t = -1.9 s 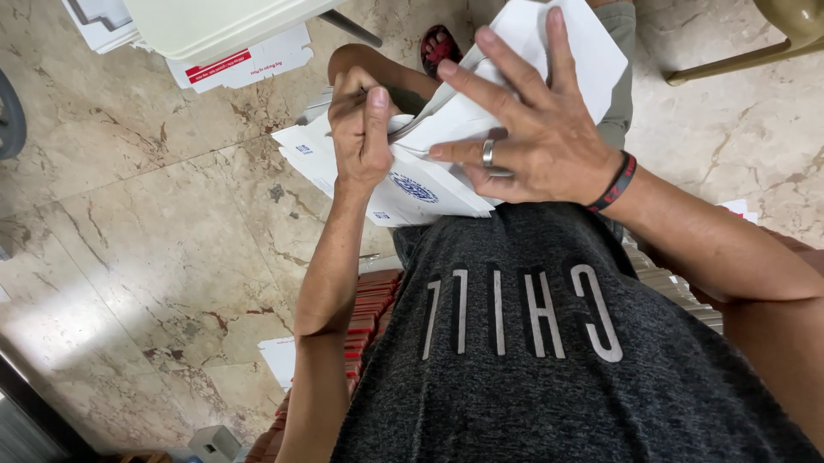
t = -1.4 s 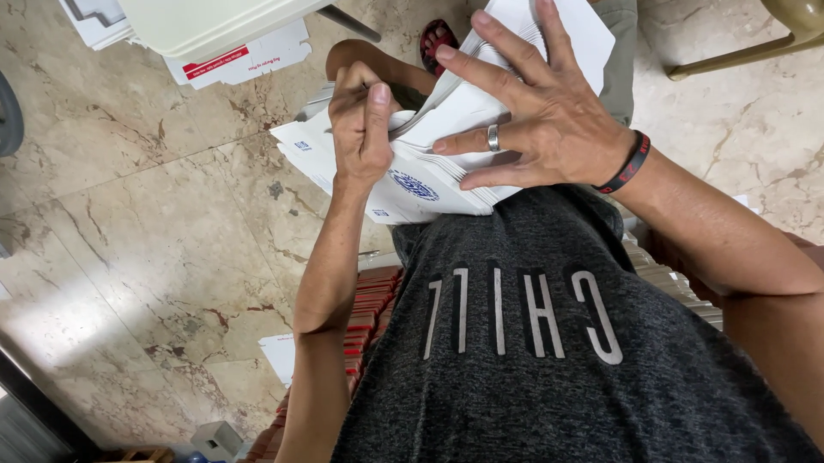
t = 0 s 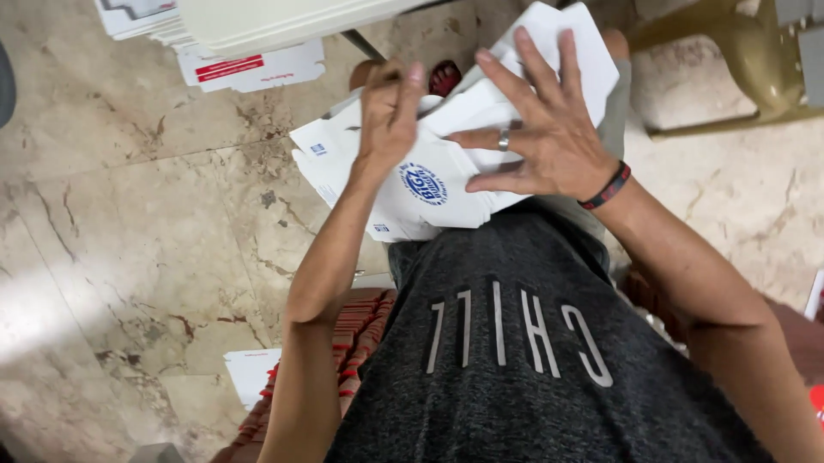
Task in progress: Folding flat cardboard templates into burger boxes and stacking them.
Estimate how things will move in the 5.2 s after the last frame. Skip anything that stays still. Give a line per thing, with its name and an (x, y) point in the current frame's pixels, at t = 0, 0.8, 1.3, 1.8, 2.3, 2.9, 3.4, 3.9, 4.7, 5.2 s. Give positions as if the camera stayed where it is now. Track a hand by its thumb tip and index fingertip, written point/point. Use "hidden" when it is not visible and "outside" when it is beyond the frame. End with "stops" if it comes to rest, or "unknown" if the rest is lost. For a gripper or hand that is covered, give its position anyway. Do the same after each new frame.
stack of white burger box templates: (451, 141) (467, 153) (463, 152) (460, 149) (457, 155) (456, 161) (456, 162) (458, 163) (477, 168) (498, 173)
left hand: (415, 74)/(411, 119) (424, 83)/(426, 123) (429, 81)/(424, 121) (435, 72)/(431, 114) (428, 76)/(426, 117) (421, 80)/(422, 122) (421, 79)/(419, 123) (422, 80)/(423, 123) (607, 78)/(583, 84) (419, 183)/(460, 161)
right hand: (457, 192)/(441, 130) (474, 182)/(451, 121) (462, 167)/(457, 134) (470, 196)/(458, 138) (470, 186)/(458, 144) (474, 189)/(458, 143) (481, 185)/(460, 143) (482, 184)/(460, 143) (570, 170)/(553, 160) (536, 175)/(539, 132)

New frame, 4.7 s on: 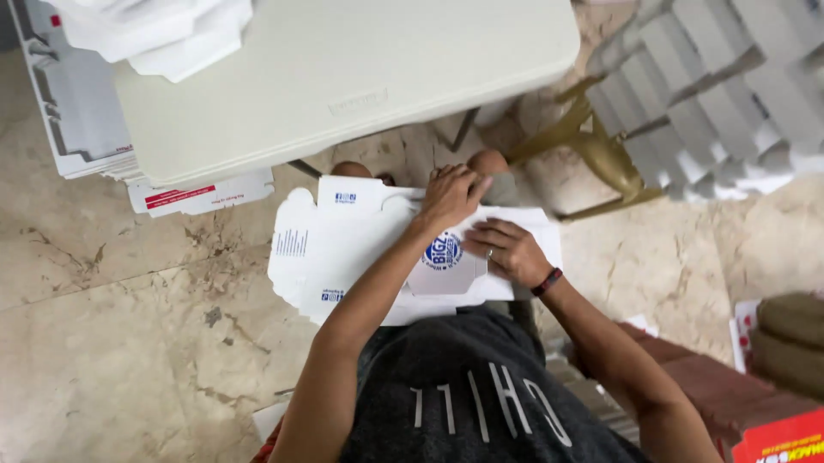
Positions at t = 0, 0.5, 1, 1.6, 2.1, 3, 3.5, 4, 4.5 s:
stack of white burger box templates: (406, 257) (421, 262) (407, 249) (400, 249) (401, 261) (434, 244) (439, 239) (434, 239) outside
few white burger box templates: hidden (324, 272) (176, 102) outside hidden hidden hidden hidden hidden
left hand: (491, 179)/(478, 184) (346, 274)/(380, 251) outside outside (268, 227)/(273, 235) (329, 274)/(293, 223) (344, 271)/(299, 219) (329, 264)/(310, 238) outside
right hand: (481, 251)/(466, 244) (453, 258)/(449, 223) (442, 252)/(435, 231) (435, 257)/(428, 237) (561, 205)/(567, 205) (525, 255)/(546, 228) (532, 250)/(564, 209) (544, 248)/(565, 220) outside

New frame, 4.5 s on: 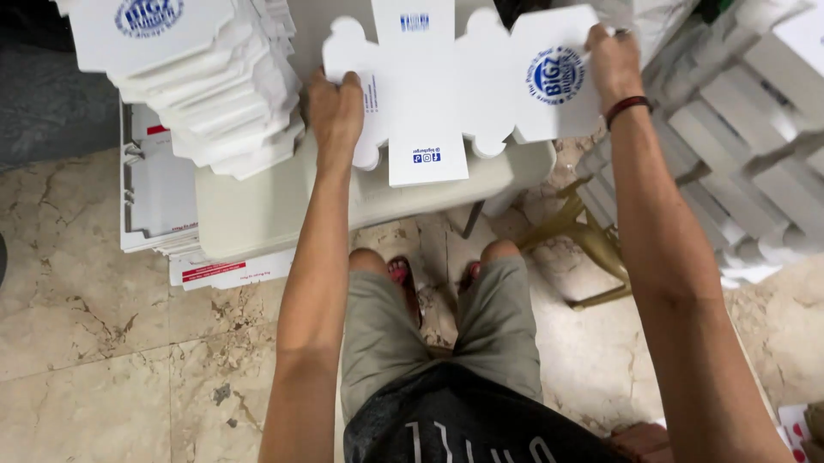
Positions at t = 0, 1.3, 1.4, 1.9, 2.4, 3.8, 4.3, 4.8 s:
stack of white burger box templates: (457, 87) (423, 21) (425, 26) (422, 16) (422, 19) (426, 4) stops
stack of white burger box templates: hidden hidden hidden hidden hidden hidden (146, 9) outside
left hand: (346, 85)/(344, 80) (345, 40)/(339, 42) (349, 44)/(338, 44) (348, 70)/(319, 33) (355, 80)/(335, 53) (365, 144)/(336, 108) (133, 56)/(45, 26) (172, 26)/(108, 49)
right hand: (594, 41)/(592, 48) outside outside (482, 36)/(489, 24) (455, 63)/(470, 52) (677, 56)/(678, 25) unknown

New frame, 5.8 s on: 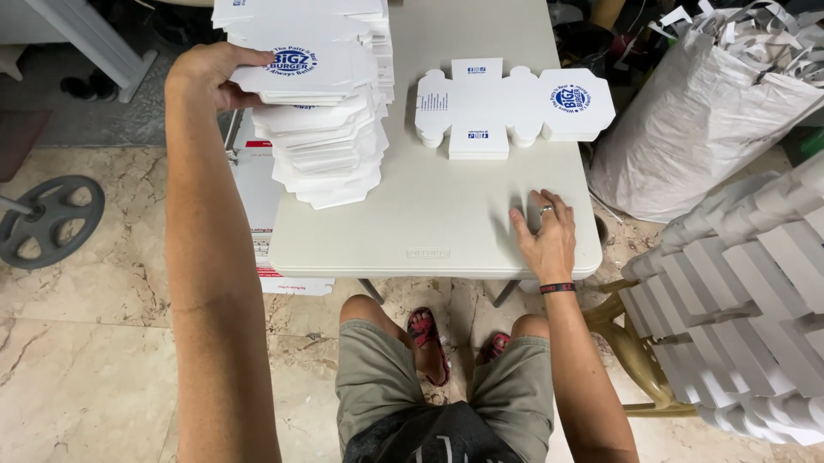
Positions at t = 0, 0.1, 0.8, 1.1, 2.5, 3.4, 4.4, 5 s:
stack of white burger box templates: (296, 41) (296, 45) (294, 43) (279, 103) (463, 179) (460, 179) (463, 177) (469, 360)
left hand: (276, 60)/(265, 54) (272, 61)/(264, 53) (252, 60)/(248, 51) (198, 166)/(199, 130) (338, 203)/(318, 160) (362, 204)/(304, 171) (361, 216)/(351, 194) (354, 337)/(382, 309)
right hand: (514, 212)/(534, 201) (515, 211)/(533, 203) (512, 213)/(530, 209) (523, 206)/(491, 193) (556, 193)/(568, 164) (563, 177)/(625, 116) (552, 164)/(569, 151) (550, 305)/(539, 271)

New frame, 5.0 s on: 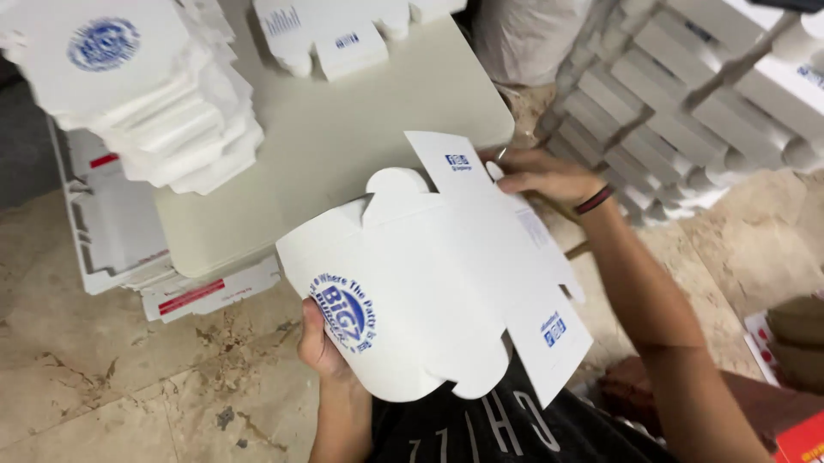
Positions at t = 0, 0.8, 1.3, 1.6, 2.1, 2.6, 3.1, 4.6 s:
stack of white burger box templates: (431, 270) (391, 312) (384, 331) (388, 341) (393, 347) (394, 353) (398, 348) (376, 314)
left hand: (309, 303)/(324, 262) (309, 354)/(315, 347) (334, 267)/(352, 292) (322, 285)/(345, 301) (303, 298)/(334, 324) (279, 330)/(326, 348) (279, 333)/(324, 350) (284, 270)/(313, 295)
right hand: (483, 183)/(461, 157) (382, 264)/(398, 244) (363, 313)/(379, 275) (362, 324)/(378, 290) (462, 253)/(427, 283) (446, 338)/(436, 336) (438, 310)/(417, 302) (405, 281)/(395, 266)

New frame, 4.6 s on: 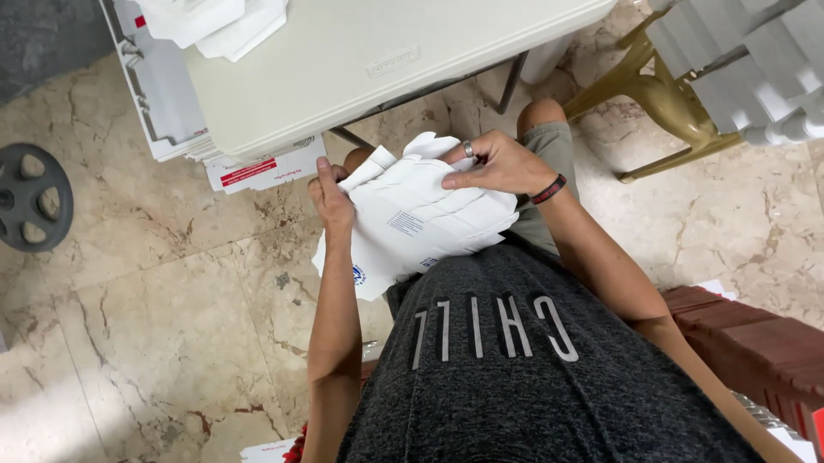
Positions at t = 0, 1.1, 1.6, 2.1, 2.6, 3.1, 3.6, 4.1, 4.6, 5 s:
stack of white burger box templates: (409, 216) (402, 223) (406, 224) (403, 224) (404, 225) (402, 221) (401, 222) (395, 225) (391, 223) (387, 220)
left hand: (318, 159)/(348, 187) (311, 190)/(347, 212) (319, 194)/(345, 215) (319, 194)/(347, 214) (320, 198)/(348, 218) (322, 193)/(349, 214) (324, 193)/(351, 213) (327, 193)/(353, 210) (329, 188)/(353, 203) (332, 187)/(357, 202)
right hand: (442, 185)/(433, 167) (436, 217)/(419, 192) (440, 214)/(421, 193) (436, 201)/(416, 195) (439, 220)/(419, 196) (436, 207)/(414, 193) (435, 218)/(418, 193) (435, 215)/(418, 191) (433, 176)/(415, 176) (440, 173)/(414, 174)

